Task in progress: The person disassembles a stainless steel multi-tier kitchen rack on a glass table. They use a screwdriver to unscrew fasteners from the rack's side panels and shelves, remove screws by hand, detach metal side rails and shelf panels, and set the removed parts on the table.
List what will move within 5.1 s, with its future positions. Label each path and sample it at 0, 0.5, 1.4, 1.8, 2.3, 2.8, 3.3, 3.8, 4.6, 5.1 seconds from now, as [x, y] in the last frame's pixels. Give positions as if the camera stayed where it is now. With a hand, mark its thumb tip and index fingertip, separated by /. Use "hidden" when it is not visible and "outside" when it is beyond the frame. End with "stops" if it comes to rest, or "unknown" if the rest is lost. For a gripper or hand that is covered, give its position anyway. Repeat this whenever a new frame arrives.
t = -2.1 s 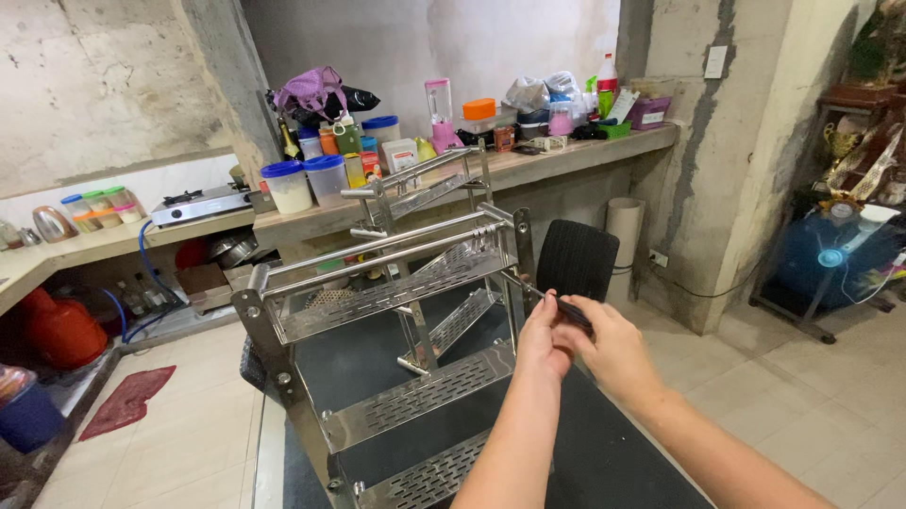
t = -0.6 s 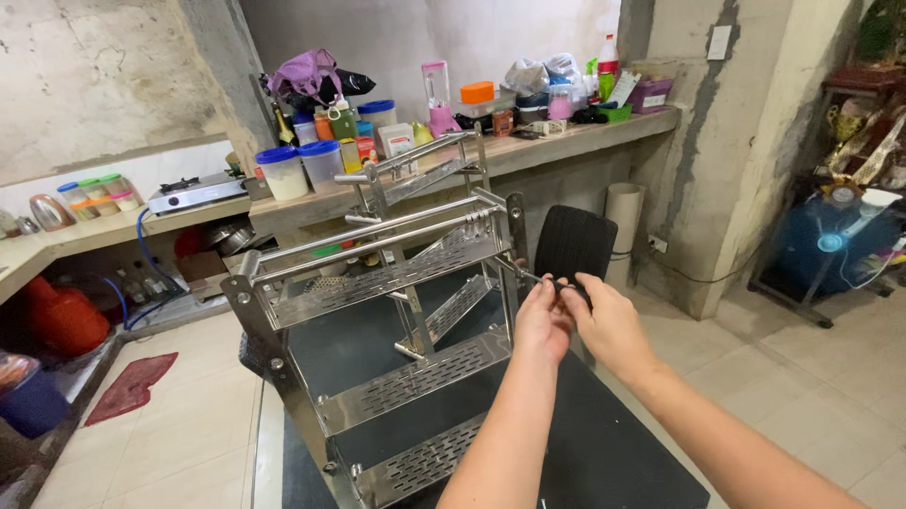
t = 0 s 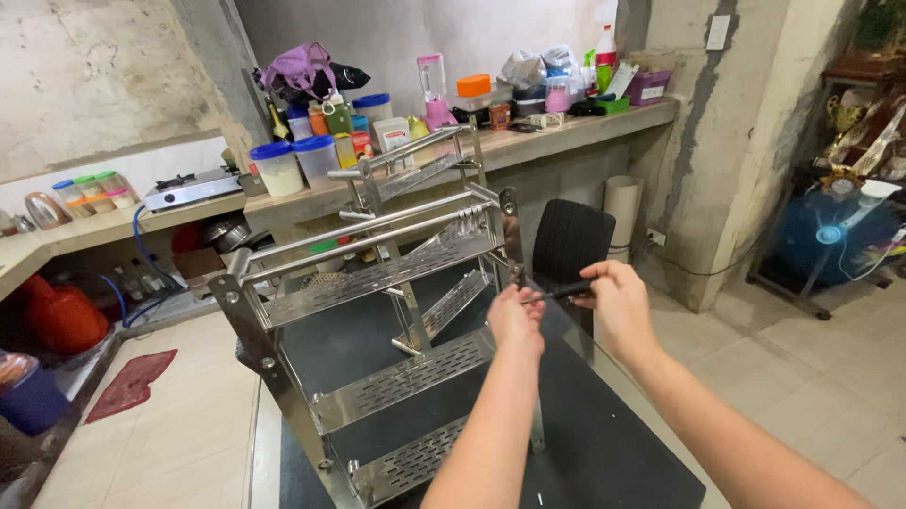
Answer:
black-handled screwdriver: [569, 290] [557, 324] hidden hidden [512, 289] [510, 280] hidden hidden [577, 453] [564, 413]
small silver screw: [517, 266] [517, 266] [514, 271] [513, 269] hidden hidden hidden [535, 493] [535, 487] [534, 482]
left hand: [517, 289]/[515, 284] [514, 297]/[510, 283] [508, 296]/[502, 261] [513, 297]/[503, 262] [510, 291]/[503, 261] [513, 296]/[504, 261] [507, 403]/[488, 374] outside/[513, 493] [554, 455]/[557, 445] [529, 398]/[516, 367]
right hand: [595, 280]/[583, 274] [536, 268]/[538, 267] [517, 275]/[522, 274] [517, 270]/[527, 276] [517, 278]/[529, 277] [520, 279]/[527, 276] [538, 459]/[540, 454] [531, 486]/[534, 484] [592, 465]/[592, 456] [572, 422]/[568, 421]

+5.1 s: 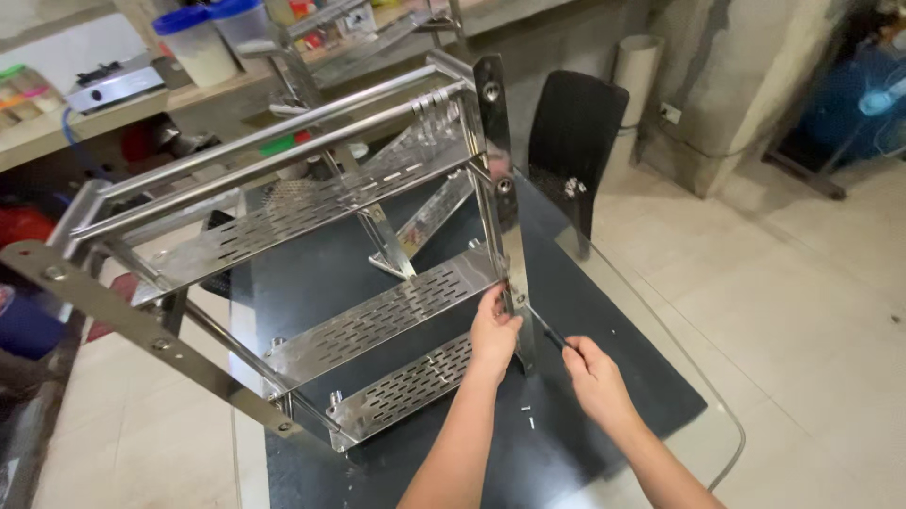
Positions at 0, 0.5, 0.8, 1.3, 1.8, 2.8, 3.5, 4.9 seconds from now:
black-handled screwdriver: [558, 339] [551, 332] [549, 328] [553, 325] [553, 326] [539, 314] [548, 327] [555, 315]
left hand: [518, 321]/[503, 287] [524, 309]/[508, 295] [524, 304]/[507, 294] [524, 302]/[513, 293] [524, 304]/[515, 300] [524, 303]/[517, 298] [521, 302]/[515, 298] [540, 307]/[545, 296]
right hand: [567, 350]/[563, 348] [564, 344]/[557, 346] [561, 343]/[553, 345] [569, 328]/[556, 339] [567, 326]/[551, 337] [562, 322]/[557, 313] [545, 338]/[554, 315] [563, 338]/[565, 318]

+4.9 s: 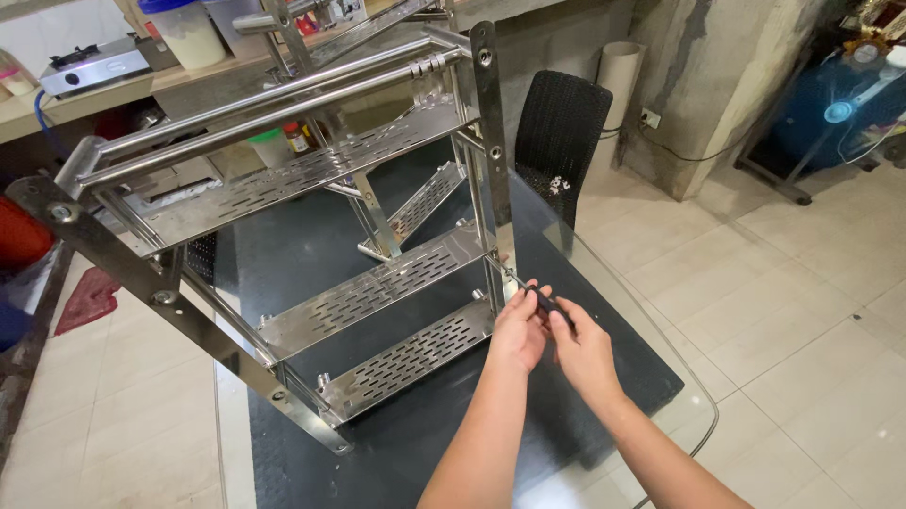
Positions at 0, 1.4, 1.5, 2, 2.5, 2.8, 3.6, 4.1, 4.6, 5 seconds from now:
black-handled screwdriver: [544, 300] [544, 298] [543, 295] [540, 304] [538, 304] [542, 308] [544, 304] [557, 297] [535, 279] [531, 284]
left hand: [529, 293]/[534, 283] [527, 286]/[534, 276] [528, 283]/[536, 274] [528, 283]/[530, 283] [525, 282]/[528, 282] [527, 281]/[530, 283] [525, 282]/[532, 281] [510, 294]/[497, 285] [506, 289]/[497, 280] [502, 290]/[498, 280]
right hand: [552, 320]/[553, 302] [560, 310]/[557, 301] [561, 311]/[559, 300] [560, 318]/[554, 312] [556, 313]/[552, 309] [559, 306]/[548, 307] [549, 313]/[552, 296] [573, 296]/[573, 292] [515, 272]/[520, 287] [513, 279]/[517, 287]

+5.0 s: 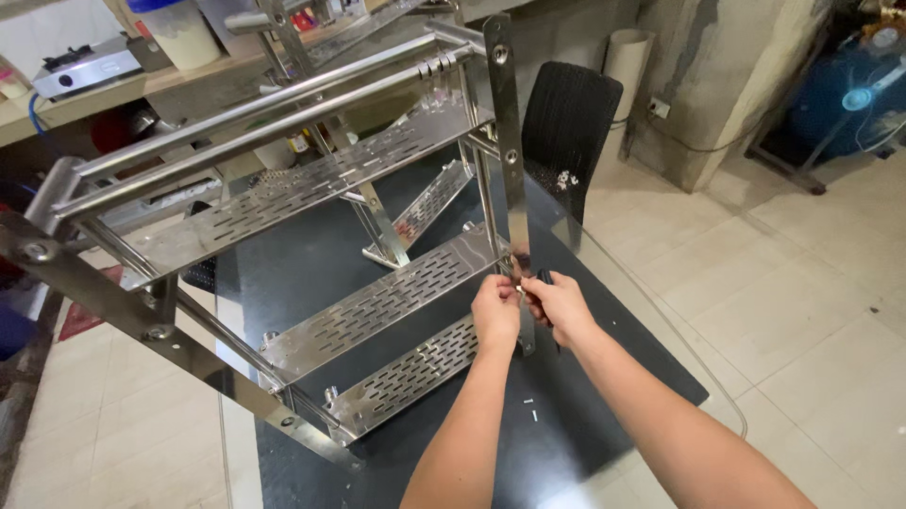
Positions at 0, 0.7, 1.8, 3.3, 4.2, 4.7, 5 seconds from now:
black-handled screwdriver: [545, 287] [548, 393] [588, 378] [539, 273] [581, 280] [671, 323] [734, 392]
steel three-tier rack: [377, 303] [377, 303] [382, 300] [378, 325] [457, 334] [454, 330] [474, 335]
flat steel side rail: [517, 219] [517, 219] [517, 219] [498, 249] [564, 291] [554, 277] [571, 279]
small silver screw: [520, 286] [530, 396] hidden hidden [531, 373] stops
left hand: [514, 293]/[509, 282] [523, 377]/[515, 364] [517, 342]/[507, 330] [339, 344]/[344, 342] [423, 331]/[427, 327] [430, 315]/[436, 329] [631, 407]/[623, 408]
right hand: [526, 282]/[530, 290] [540, 402]/[553, 397] [603, 395]/[601, 384] [520, 296]/[535, 293] [565, 305]/[580, 304] [665, 344]/[672, 339] [740, 399]/[740, 395]

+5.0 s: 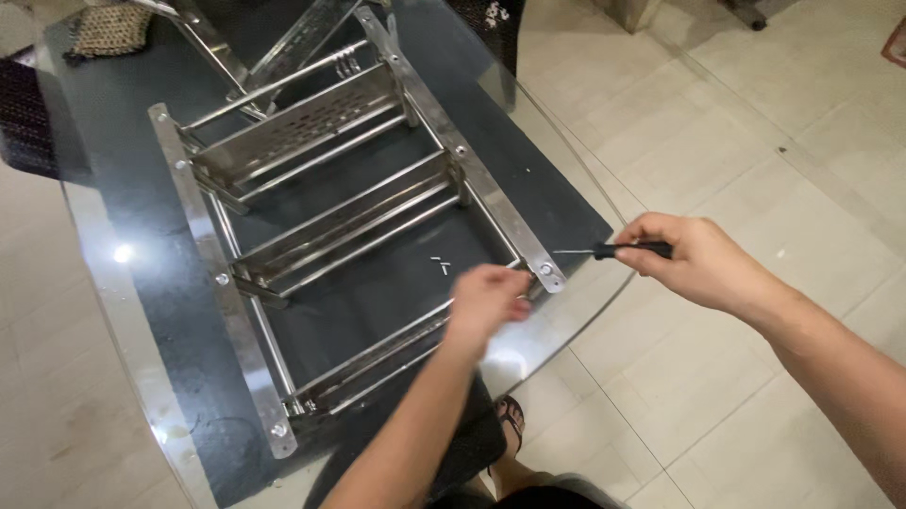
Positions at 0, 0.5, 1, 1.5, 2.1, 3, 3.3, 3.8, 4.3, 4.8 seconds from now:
black-handled screwdriver: [614, 250] [595, 256] [559, 261] [540, 264] [555, 246] [562, 239] [555, 244] stops
left hand: [524, 276]/[519, 277] [570, 275]/[553, 270] [562, 272]/[555, 267] [552, 265]/[540, 252] [548, 255]/[537, 241] [541, 254]/[524, 236] [539, 257]/[536, 238] [541, 252]/[522, 246] [544, 252]/[530, 240] [545, 250]/[535, 243]
right hand: [617, 256]/[620, 253] [603, 258]/[605, 249] [578, 259]/[582, 251] [565, 258]/[553, 256] [560, 245]/[557, 235] [589, 224]/[550, 228] [557, 237]/[558, 213] [561, 246]/[559, 223] [560, 249]/[533, 247] [569, 239]/[542, 244]

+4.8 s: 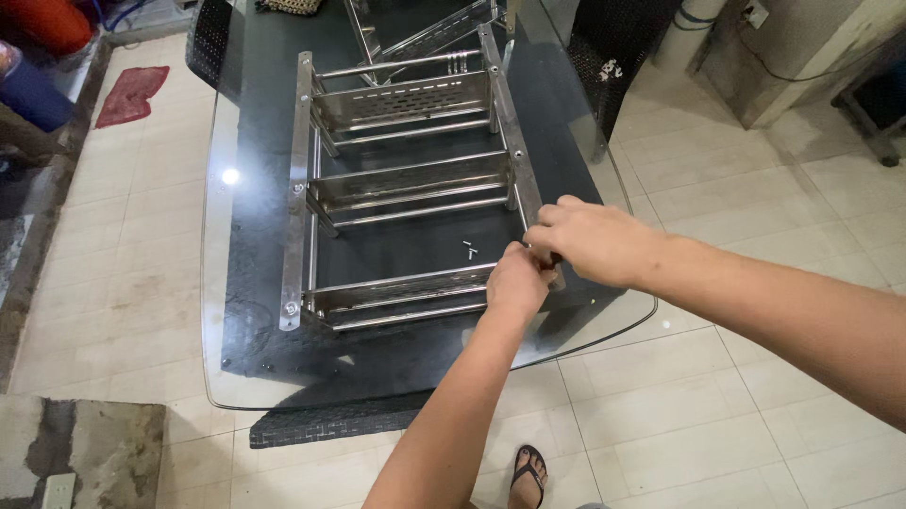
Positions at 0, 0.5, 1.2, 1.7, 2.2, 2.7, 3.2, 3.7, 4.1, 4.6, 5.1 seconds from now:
black-handled screwdriver: [552, 259] [551, 259] [551, 254] [555, 247] [603, 237] [596, 295] [597, 293] [605, 294] [608, 298] [539, 247] [542, 230]
small silver screw: hidden hidden hidden hidden [548, 271] [551, 272] [549, 270] [547, 271] [514, 273] [484, 275] [464, 276]
left hand: [552, 272]/[546, 265] [551, 275]/[545, 260] [553, 279]/[545, 262] [555, 276]/[548, 259] [559, 279]/[554, 267] [560, 276]/[550, 268] [554, 277]/[546, 263] [542, 278]/[548, 270] [538, 251]/[531, 248] [466, 256]/[461, 258] [461, 276]/[460, 266]
right hand: [565, 256]/[540, 253] [563, 257]/[531, 248] [556, 253]/[545, 226] [564, 246]/[534, 233] [598, 214]/[577, 204] [568, 261]/[557, 259] [561, 254]/[553, 253] [566, 254]/[557, 253] [565, 256]/[555, 253] [524, 215]/[526, 210] [524, 207]/[541, 198]

